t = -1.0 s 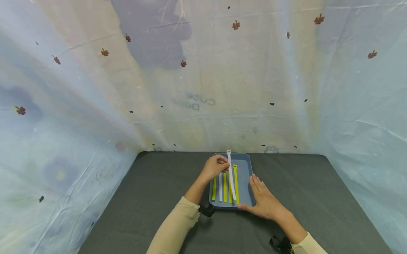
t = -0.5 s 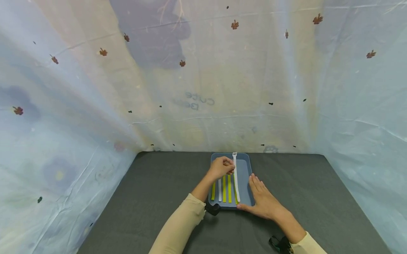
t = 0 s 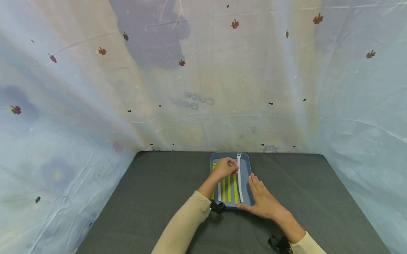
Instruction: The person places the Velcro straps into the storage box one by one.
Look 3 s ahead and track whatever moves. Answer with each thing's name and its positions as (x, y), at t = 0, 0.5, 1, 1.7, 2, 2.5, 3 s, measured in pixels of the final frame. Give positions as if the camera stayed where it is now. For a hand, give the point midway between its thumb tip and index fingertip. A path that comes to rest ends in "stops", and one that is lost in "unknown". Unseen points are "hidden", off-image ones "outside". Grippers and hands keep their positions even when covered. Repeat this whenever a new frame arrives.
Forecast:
left hand: (236, 168) (238, 171) (239, 174) (239, 176) (239, 176) (239, 177) (239, 173)

